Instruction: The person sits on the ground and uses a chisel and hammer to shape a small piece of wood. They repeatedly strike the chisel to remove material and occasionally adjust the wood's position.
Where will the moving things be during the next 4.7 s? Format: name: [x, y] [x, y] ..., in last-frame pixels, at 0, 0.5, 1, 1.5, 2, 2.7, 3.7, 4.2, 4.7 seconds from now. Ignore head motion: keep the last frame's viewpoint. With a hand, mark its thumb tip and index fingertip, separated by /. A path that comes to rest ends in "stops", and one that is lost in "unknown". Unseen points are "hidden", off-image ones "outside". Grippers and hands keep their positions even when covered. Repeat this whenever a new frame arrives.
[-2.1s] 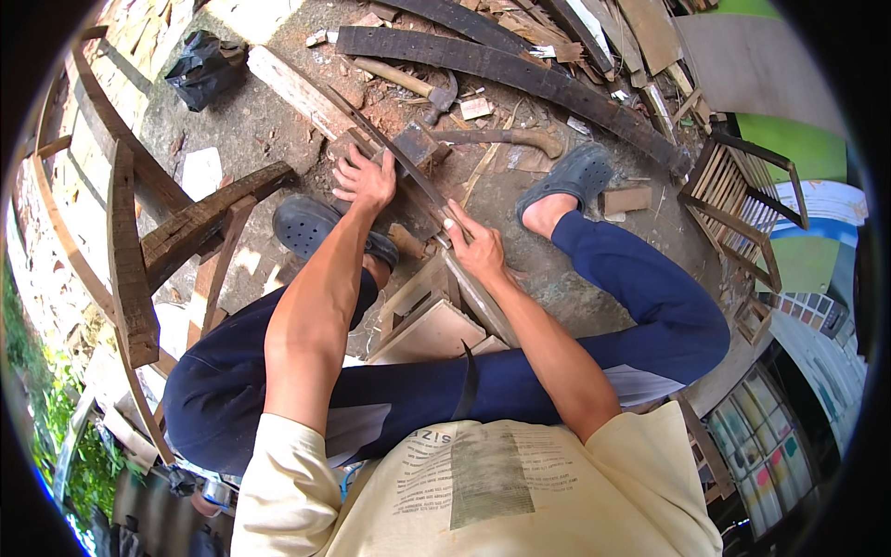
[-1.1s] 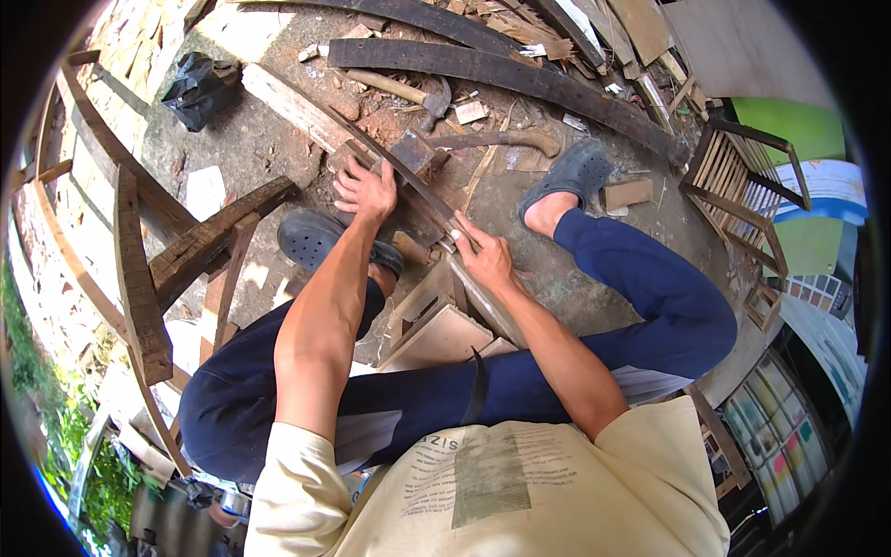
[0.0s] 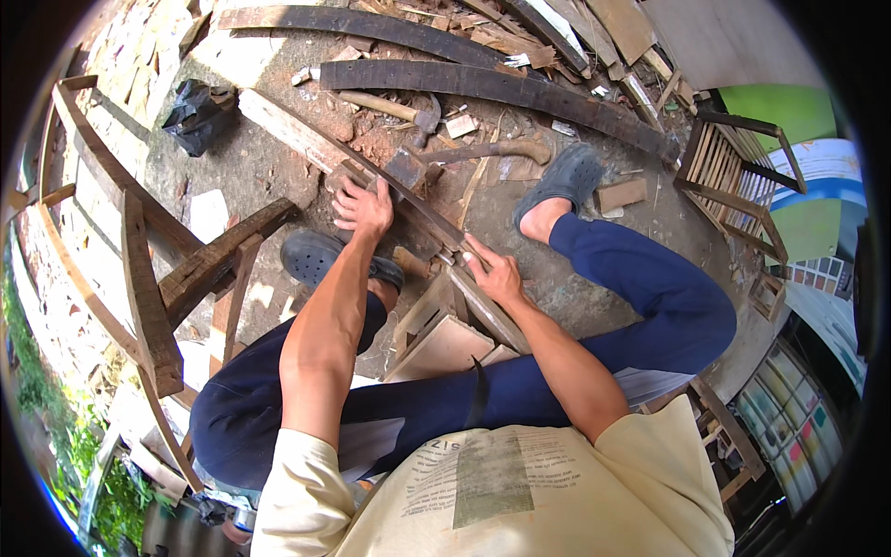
hand saw with wooden handle: [420, 207] [418, 205] [390, 178] [401, 186] [480, 191] [503, 216] [438, 270] [405, 252] [405, 252]
dark wooden beam (workpiece): hidden [403, 172] [403, 171] [404, 170] [396, 161] [373, 171] [377, 158] [378, 165] [387, 162]
right hand: [462, 252]/[462, 228] [458, 253]/[457, 230] [431, 230]/[433, 206] [438, 228]/[439, 207] [526, 247]/[527, 210] [535, 289]/[540, 218] [466, 318]/[462, 268] [448, 343]/[447, 292] [443, 336]/[445, 279]

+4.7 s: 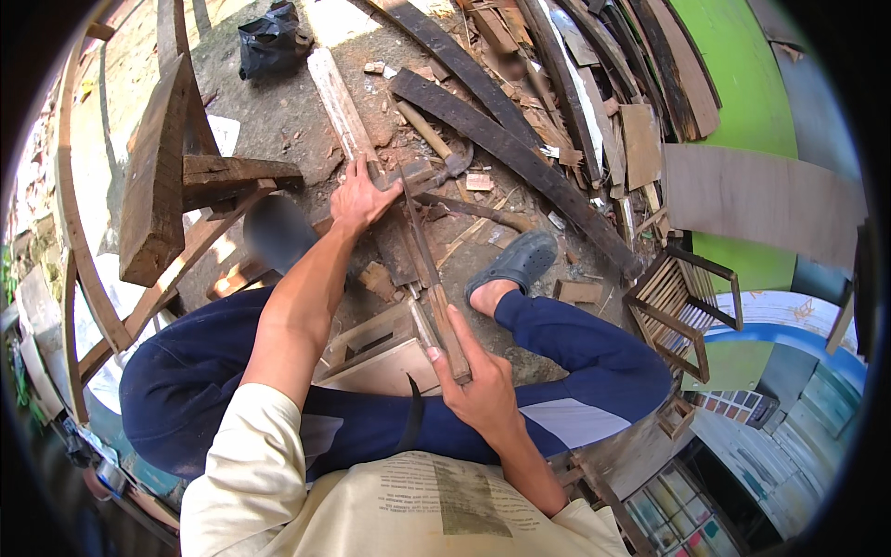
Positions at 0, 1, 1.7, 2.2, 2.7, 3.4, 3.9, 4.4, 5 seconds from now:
hand saw with wooden handle: [427, 262] [420, 234] [414, 209] [413, 227] [404, 206] [419, 251] [416, 198] [407, 171] [417, 226]
dark wooden beam (workpiece): [404, 182] [394, 182] [391, 183] [382, 190] [386, 188] [390, 187] [388, 182] [382, 181] [376, 185]
left hand: [399, 185]/[358, 153] [394, 179]/[352, 150] [384, 169]/[347, 149] [393, 198]/[347, 200] [396, 201]/[350, 195] [388, 198]/[340, 187] [388, 200]/[342, 186] [384, 196]/[341, 191] [380, 197]/[339, 194]
right hand: [431, 349]/[453, 299] [416, 287]/[432, 245] [408, 258]/[425, 220] [408, 264]/[426, 224] [400, 259]/[420, 217] [412, 319]/[431, 274] [418, 253]/[432, 214] [409, 232]/[422, 188] [423, 301]/[435, 252]

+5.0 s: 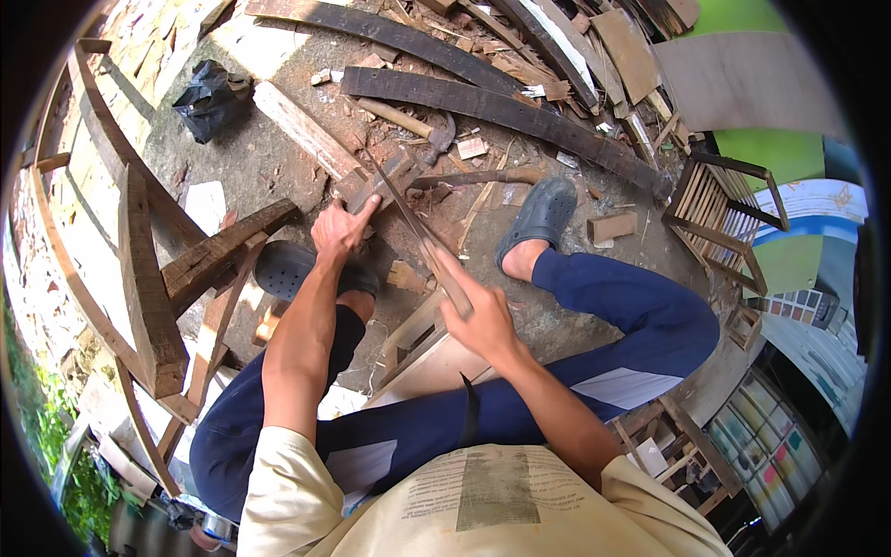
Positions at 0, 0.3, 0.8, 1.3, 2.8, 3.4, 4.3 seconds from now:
hand saw with wooden handle: [415, 226] [387, 173] [385, 167] [383, 165] [519, 287] [536, 262] [520, 265]
dark wooden beam (workpiece): [369, 189] [372, 187] [371, 185] [370, 184] [381, 185] [357, 207] [385, 188]
left hand: [378, 199]/[340, 208] [384, 197]/[347, 209] [384, 195]/[346, 207] [388, 195]/[350, 205] [357, 181]/[340, 195] [442, 214]/[422, 174] [385, 216]/[345, 195]
right hand: [445, 297]/[441, 246] [420, 242]/[417, 193] [425, 231]/[416, 186] [414, 223]/[409, 181] [554, 392]/[567, 352] [560, 354]/[576, 314] [540, 341]/[553, 300]

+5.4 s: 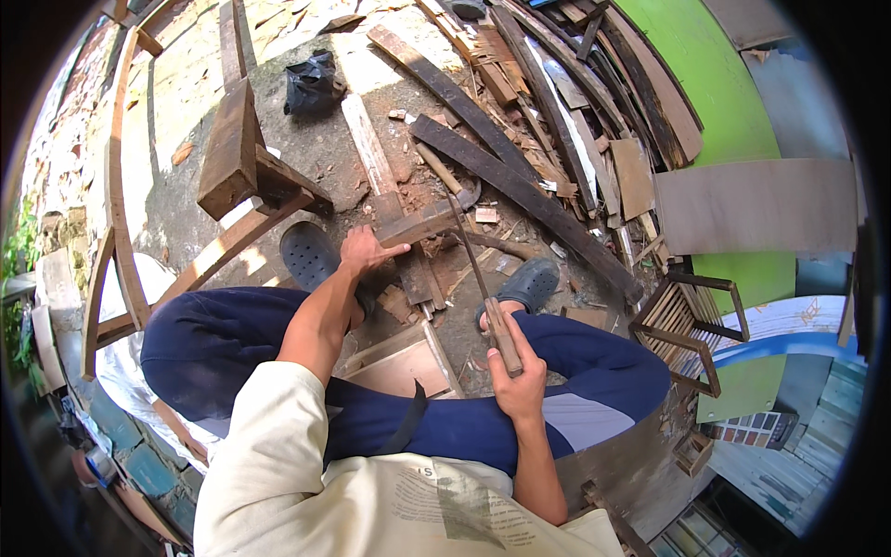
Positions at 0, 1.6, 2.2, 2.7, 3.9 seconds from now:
hand saw with wooden handle: [482, 284] [448, 242] [458, 276] [455, 217] [466, 279]
right hand: [494, 353]/[506, 315] [444, 290]/[460, 249] [450, 327]/[466, 274] [449, 271]/[460, 236] [487, 357]/[493, 312]

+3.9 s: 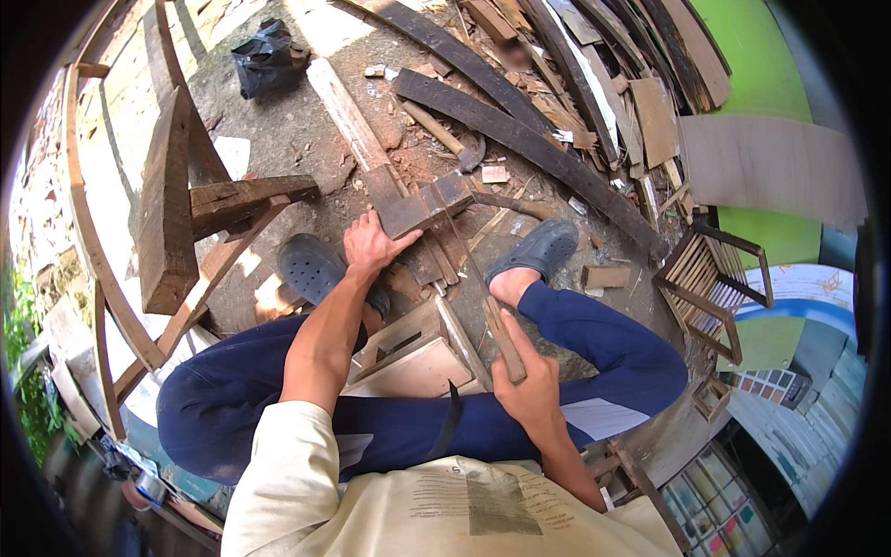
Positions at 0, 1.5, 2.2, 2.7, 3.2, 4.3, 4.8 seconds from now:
hand saw with wooden handle: [477, 276] [474, 280] [470, 274] [463, 258] [453, 213] [455, 223] [449, 217]
right hand: [506, 363]/[510, 314] [483, 345]/[496, 301] [482, 319]/[483, 273] [469, 321]/[476, 264] [465, 292]/[467, 236] [462, 304]/[470, 248] [453, 301]/[462, 242]

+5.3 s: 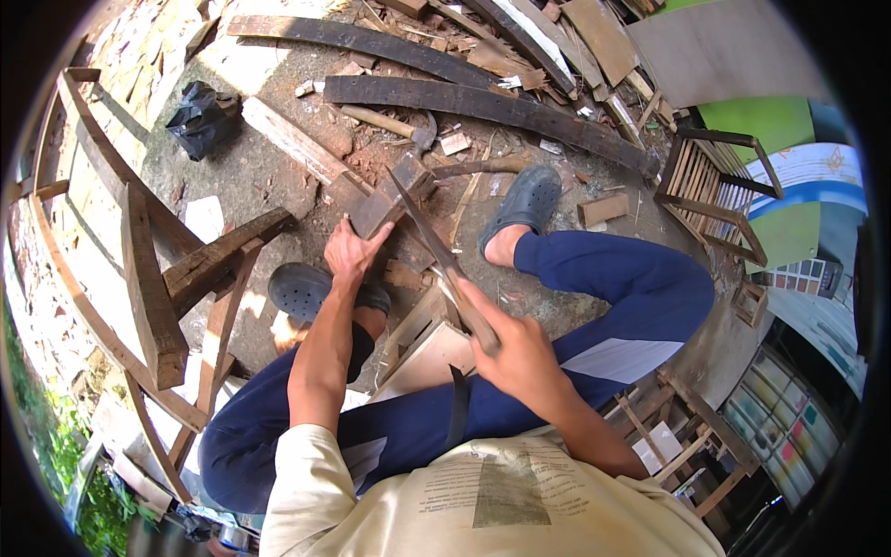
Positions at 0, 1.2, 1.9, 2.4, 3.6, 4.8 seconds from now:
hand saw with wooden handle: [440, 253] [431, 243] [413, 205] [459, 272] [451, 263] [453, 265]
right hand: [470, 324]/[457, 262] [454, 309]/[447, 252] [438, 273]/[433, 218] [475, 342]/[467, 271] [472, 337]/[466, 268] [480, 338]/[469, 275]

